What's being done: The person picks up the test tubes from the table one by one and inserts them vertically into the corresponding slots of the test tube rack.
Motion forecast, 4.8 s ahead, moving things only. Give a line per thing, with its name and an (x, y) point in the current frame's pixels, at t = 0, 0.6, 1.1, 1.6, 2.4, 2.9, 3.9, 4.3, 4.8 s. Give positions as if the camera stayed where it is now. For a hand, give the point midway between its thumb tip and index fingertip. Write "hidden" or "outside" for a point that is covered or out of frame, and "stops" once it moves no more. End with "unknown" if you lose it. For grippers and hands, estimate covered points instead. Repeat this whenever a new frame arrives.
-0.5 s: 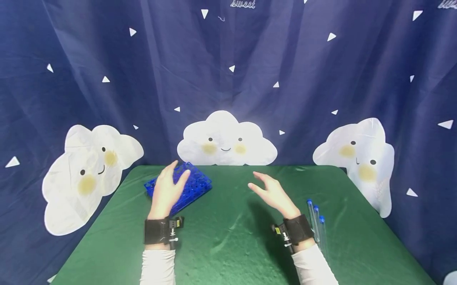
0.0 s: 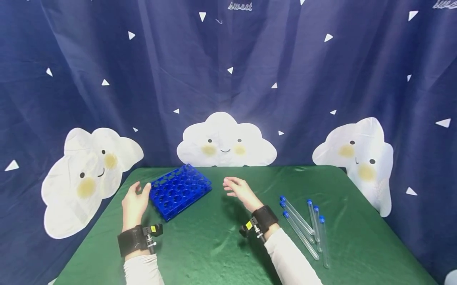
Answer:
blue test tube rack: (178, 191) (178, 191) (178, 191) (179, 190) (209, 189) (233, 200) (244, 212) stops
left hand: (140, 183) (150, 200) (153, 202) (154, 202) (181, 196) (203, 204) (215, 214) (216, 212) (216, 217)
right hand: (224, 180) (214, 183) (213, 182) (215, 181) (246, 189) (270, 211) (281, 231) stops

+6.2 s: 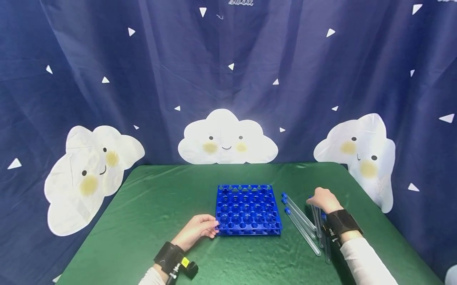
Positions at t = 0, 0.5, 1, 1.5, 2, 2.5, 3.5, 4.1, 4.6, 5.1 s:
clear test tube with blue cap: (316, 218) (314, 216) (313, 210) (311, 202) (287, 185) (253, 175) (220, 189) (218, 195) stops
right hand: (313, 202) (312, 204) (310, 201) (309, 189) (286, 171) (253, 165) (218, 180) (216, 186) (216, 186) (226, 185)

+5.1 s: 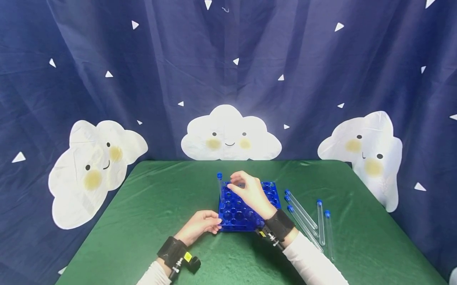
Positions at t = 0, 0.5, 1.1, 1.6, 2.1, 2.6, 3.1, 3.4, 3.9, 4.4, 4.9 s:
clear test tube with blue cap: (301, 209) (301, 209) (301, 209) (301, 209) (301, 209) (301, 206) (297, 194) (288, 185) (262, 174) (240, 180) (234, 188)
right hand: (229, 182) (266, 185) (293, 188) (294, 199) (293, 203) (293, 198) (290, 184) (283, 174) (262, 166) (239, 173) (233, 182)

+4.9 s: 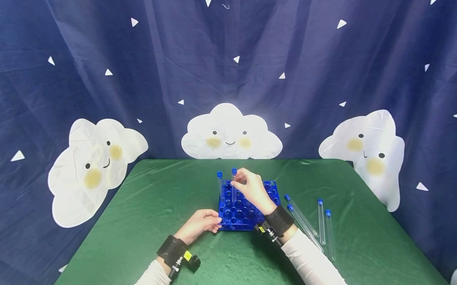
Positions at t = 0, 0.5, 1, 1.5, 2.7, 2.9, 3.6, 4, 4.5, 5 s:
clear test tube with blue cap: (301, 215) (301, 215) (301, 215) (301, 215) (301, 215) (301, 215) (300, 215) (300, 213) (298, 202) (288, 188)
right hand: (233, 181) (233, 184) (233, 183) (258, 174) (293, 204) (292, 206) (291, 207) (292, 205) (291, 191) (282, 175)

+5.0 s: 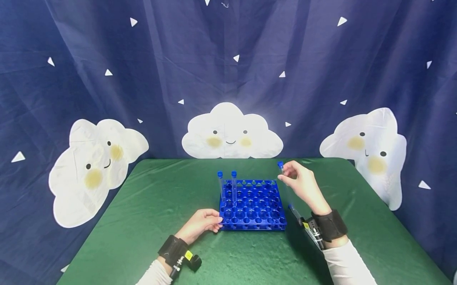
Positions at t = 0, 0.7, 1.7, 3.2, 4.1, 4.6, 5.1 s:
clear test tube with blue cap: (288, 187) (255, 179) (245, 188) stops
clear test tube with blue cap: (306, 226) (306, 226) (306, 226) (306, 226) (306, 226) (304, 225) (303, 215)
right hand: (282, 174) (254, 170) (244, 180) (272, 183) (297, 215) (297, 213) (296, 202)

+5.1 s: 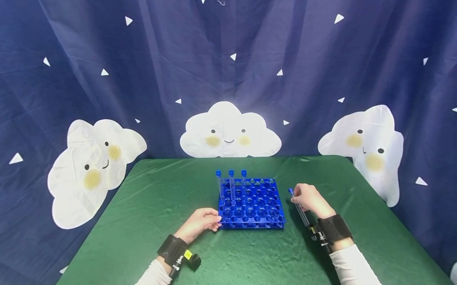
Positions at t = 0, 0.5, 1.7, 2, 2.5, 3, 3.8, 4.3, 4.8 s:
clear test tube with blue cap: (302, 213) (294, 195) (256, 181) (255, 184) stops
right hand: (294, 200) (288, 182) (257, 171) (255, 175) (255, 179) (256, 179) (295, 177) (318, 199) (321, 204)

